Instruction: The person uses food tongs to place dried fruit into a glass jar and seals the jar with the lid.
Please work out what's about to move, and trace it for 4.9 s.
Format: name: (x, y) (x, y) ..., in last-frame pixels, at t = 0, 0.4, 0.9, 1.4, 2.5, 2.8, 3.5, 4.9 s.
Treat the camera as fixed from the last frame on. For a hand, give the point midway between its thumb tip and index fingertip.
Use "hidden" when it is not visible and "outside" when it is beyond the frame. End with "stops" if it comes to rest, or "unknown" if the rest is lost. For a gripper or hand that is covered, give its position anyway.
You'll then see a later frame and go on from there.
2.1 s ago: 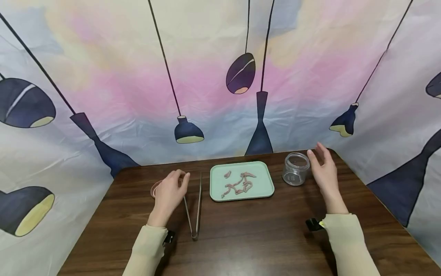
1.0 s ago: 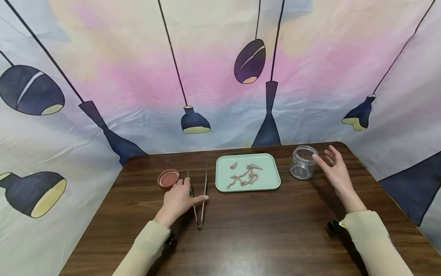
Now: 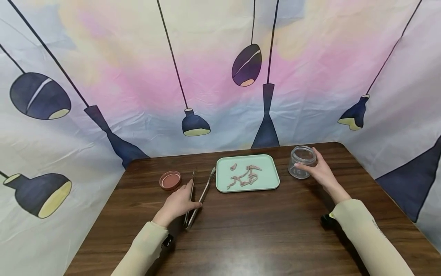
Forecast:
metal food tongs: (196, 198) (190, 195) (188, 193) (186, 186) (204, 167) (211, 168) (214, 175) (215, 167)
short dried fruit piece: (234, 167) (234, 167) (234, 167) (234, 167) (234, 167) (234, 167) hidden (235, 158)
left hand: (190, 192) (183, 193) (181, 194) (180, 184) (198, 166) (206, 167) (211, 176) (212, 168)

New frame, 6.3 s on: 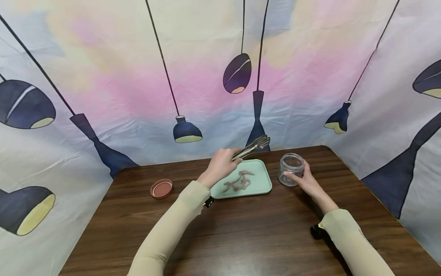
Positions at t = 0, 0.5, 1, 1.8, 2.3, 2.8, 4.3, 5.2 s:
metal food tongs: (240, 154) (260, 154) (268, 161) (270, 165) (270, 165) (270, 166) (202, 169) (203, 191)
short dried fruit piece: (263, 142) (283, 143) (291, 152) (292, 157) (290, 156) hidden hidden hidden
left hand: (238, 155) (256, 156) (265, 164) (266, 167) (266, 167) (265, 168) (197, 170) (196, 193)

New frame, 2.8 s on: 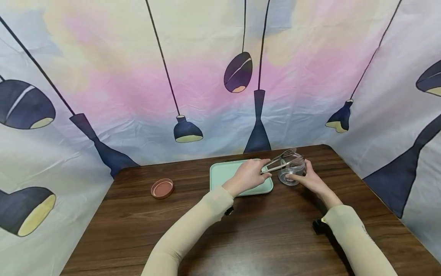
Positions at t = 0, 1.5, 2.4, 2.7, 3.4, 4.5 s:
metal food tongs: (271, 166) (203, 168) (204, 191) (203, 194) (204, 194) (204, 187)
left hand: (266, 168) (198, 170) (197, 193) (196, 197) (199, 197) (197, 191)

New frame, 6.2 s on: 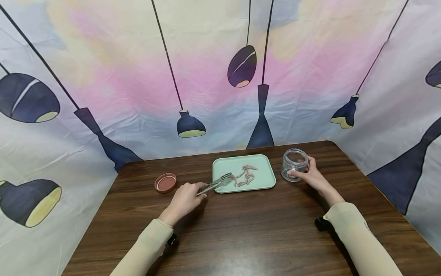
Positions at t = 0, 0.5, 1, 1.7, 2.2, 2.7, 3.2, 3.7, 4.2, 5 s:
metal food tongs: (207, 188) (207, 188) (206, 185) (205, 176) (210, 165) (215, 159) (221, 157) (241, 149) (260, 154) (266, 162)
clear glass jar: (294, 166) (294, 165) (293, 166) (292, 167) (289, 166) (285, 166) stops
dried fruit strip: hidden (226, 181) (226, 177) (224, 166) (231, 154) (236, 145) (242, 143) (263, 137) (281, 144) (285, 153)
left hand: (201, 191) (201, 191) (201, 189) (199, 179) (205, 167) (210, 161) (216, 158) (235, 152) (254, 157) (261, 165)
right hand: (293, 163) (292, 163) (292, 163) (290, 165) (287, 165) (283, 164) (280, 164) unknown

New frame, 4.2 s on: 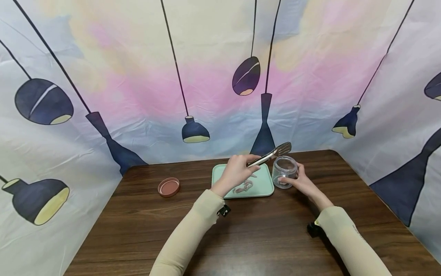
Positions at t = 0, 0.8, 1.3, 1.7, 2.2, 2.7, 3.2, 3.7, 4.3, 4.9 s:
metal food tongs: (262, 160) (268, 168) (265, 168) (255, 164) (235, 162) (221, 165) (215, 171) (211, 182) (210, 189) (210, 189)
dried fruit strip: (283, 150) (287, 160) hidden hidden hidden hidden hidden hidden hidden hidden
left hand: (256, 163) (263, 171) (260, 170) (249, 167) (231, 164) (214, 168) (208, 174) (204, 185) (203, 192) (201, 194)

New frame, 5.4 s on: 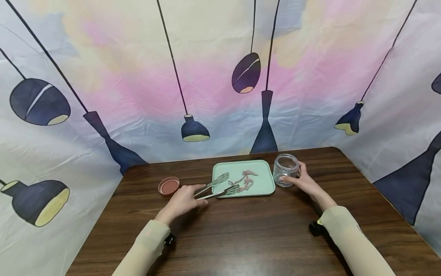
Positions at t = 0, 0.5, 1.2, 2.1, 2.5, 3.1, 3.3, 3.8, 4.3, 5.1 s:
metal food tongs: (210, 189) (210, 191) (211, 193) (212, 194) (211, 191) (209, 179) (209, 178) (214, 171) (225, 161) (245, 156)
dried fruit strip: hidden hidden hidden (236, 186) (236, 182) (237, 168) (236, 166) (244, 159) (258, 149) (278, 148)
left hand: (201, 195) (202, 196) (204, 197) (205, 198) (204, 195) (202, 183) (201, 182) (208, 175) (219, 164) (238, 157)

